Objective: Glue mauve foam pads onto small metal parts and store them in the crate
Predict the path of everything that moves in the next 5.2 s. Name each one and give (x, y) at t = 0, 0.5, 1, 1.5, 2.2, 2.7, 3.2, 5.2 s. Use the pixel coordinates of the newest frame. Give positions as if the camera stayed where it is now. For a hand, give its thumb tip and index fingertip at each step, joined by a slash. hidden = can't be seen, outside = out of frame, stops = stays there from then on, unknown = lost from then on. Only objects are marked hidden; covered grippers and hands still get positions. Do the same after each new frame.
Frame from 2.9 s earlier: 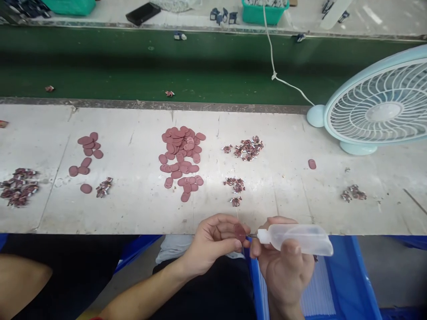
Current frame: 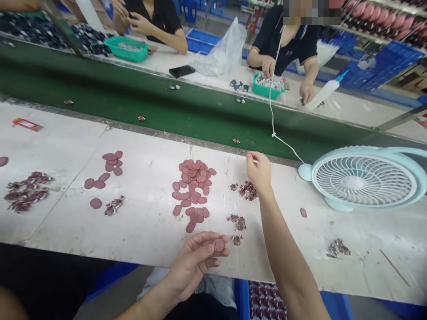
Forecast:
mauve oval foam pad: (218, 244) (204, 236) (230, 257) (229, 258) (232, 257) (306, 308) outside hidden
small metal part: (236, 141) (240, 150) (242, 253) (237, 255) (240, 254) (318, 312) outside hidden
small metal part: (141, 118) (141, 118) (141, 118) (141, 118) (141, 118) (141, 118) (141, 118) (178, 114)
left hand: (216, 245)/(218, 237) (200, 237)/(202, 230) (226, 262)/(224, 250) (227, 262)/(223, 264) (228, 264)/(228, 264) (195, 237)/(204, 227) (195, 253)/(203, 244) (49, 131)/(61, 129)
right hand: (248, 155)/(245, 156) (238, 151)/(238, 153) (237, 261)/(235, 253) (234, 264)/(231, 255) (235, 260)/(234, 254) (319, 311)/(315, 304) outside (187, 125)/(191, 120)

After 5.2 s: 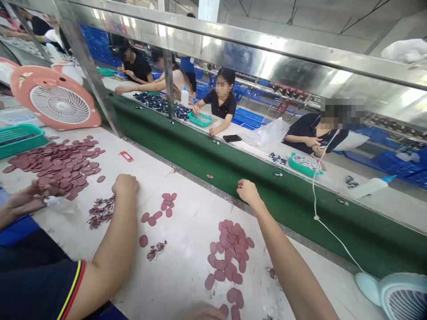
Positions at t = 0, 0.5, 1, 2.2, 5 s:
mauve oval foam pad: (223, 310) outside outside outside outside
small metal part: (239, 186) (259, 217) (289, 262) hidden hidden
small metal part: (209, 177) (222, 182) (303, 276) hidden hidden
left hand: (154, 178)/(157, 175) (132, 221)/(132, 220) outside outside outside
right hand: (235, 186)/(237, 183) (211, 186)/(214, 181) (289, 263)/(290, 257) outside outside

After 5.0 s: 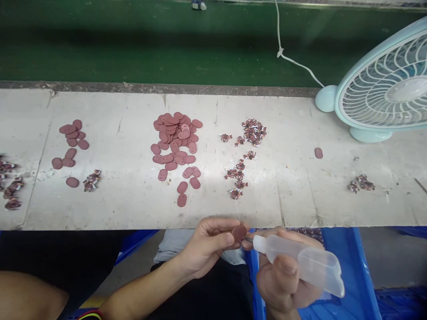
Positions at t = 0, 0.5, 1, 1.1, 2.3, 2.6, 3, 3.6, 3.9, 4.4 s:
clear glue bottle: (298, 260) (301, 262) (307, 190) stops
mauve oval foam pad: (239, 233) (239, 234) (213, 217) (210, 215) (225, 228) (229, 228) (232, 229) (240, 243) (249, 268) (262, 292)
small metal part: (235, 194) (235, 194) (235, 194) (235, 194) (240, 225) (237, 223) (239, 224) (245, 234) (252, 255) (263, 275)
left hand: (235, 236)/(239, 224) (235, 236)/(237, 225) (209, 219)/(211, 209) (206, 218)/(208, 208) (225, 235)/(223, 224) (228, 234)/(225, 232) (230, 236)/(229, 236) (235, 248)/(236, 247) (244, 272)/(246, 270) (254, 297)/(259, 302)
right hand: (279, 252)/(282, 232) (290, 256)/(289, 235) (326, 206)/(302, 190) (289, 209)/(272, 196) (238, 238)/(234, 229) (235, 234)/(232, 227) (238, 237)/(235, 231) (244, 252)/(242, 241) (255, 279)/(253, 266) (270, 306)/(268, 297)

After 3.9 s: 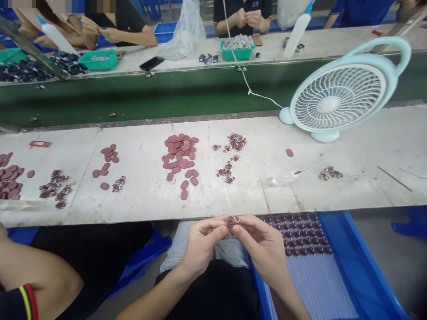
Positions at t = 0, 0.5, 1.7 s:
mauve oval foam pad: (231, 223) (240, 238) (262, 262)
small metal part: (236, 220) (246, 236) (263, 264)
left hand: (228, 228)/(229, 226) (236, 244)/(238, 244) (187, 216)/(193, 207)
right hand: (235, 228)/(233, 221) (245, 244)/(244, 238) (264, 269)/(257, 262)

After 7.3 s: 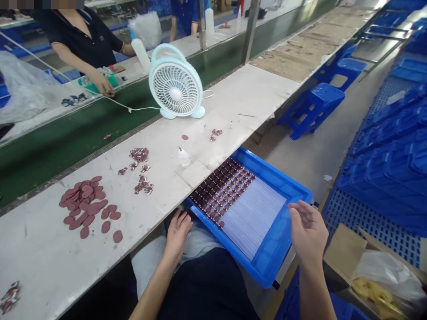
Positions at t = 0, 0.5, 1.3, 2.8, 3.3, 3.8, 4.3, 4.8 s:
clear glue bottle: (184, 158) hidden hidden (143, 187) (142, 189) (141, 191) (136, 191) (182, 167)
mauve oval foam pad: (117, 236) (117, 236) (117, 235) (131, 214) (128, 215) (128, 215) (131, 214) (127, 214)
left hand: (189, 216)/(183, 207) (101, 251)/(111, 242) (110, 245)/(115, 236) (119, 216)/(127, 207) (116, 215)/(125, 207) (115, 215)/(125, 208) (118, 215)/(127, 207) (114, 215)/(122, 207)
right hand: (291, 207)/(298, 201) (93, 156)/(100, 156) (113, 166)/(116, 160) (135, 193)/(136, 189) unknown

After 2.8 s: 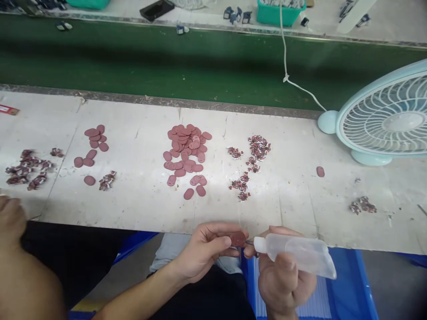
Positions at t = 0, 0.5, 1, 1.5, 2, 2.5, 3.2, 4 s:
clear glue bottle: (296, 253) (292, 254) (289, 255) (291, 257) (294, 207) (301, 204) stops
mauve oval foam pad: (237, 238) (233, 235) (233, 234) (234, 235) (232, 233) (217, 222) (213, 224) (226, 235)
small metal part: hidden hidden hidden hidden hidden hidden (240, 189) (233, 232)
left hand: (234, 239)/(240, 230) (231, 234)/(237, 225) (230, 233)/(236, 225) (231, 233)/(238, 225) (228, 231)/(235, 223) (212, 221)/(219, 214) (208, 223)/(214, 215) (222, 240)/(222, 236)

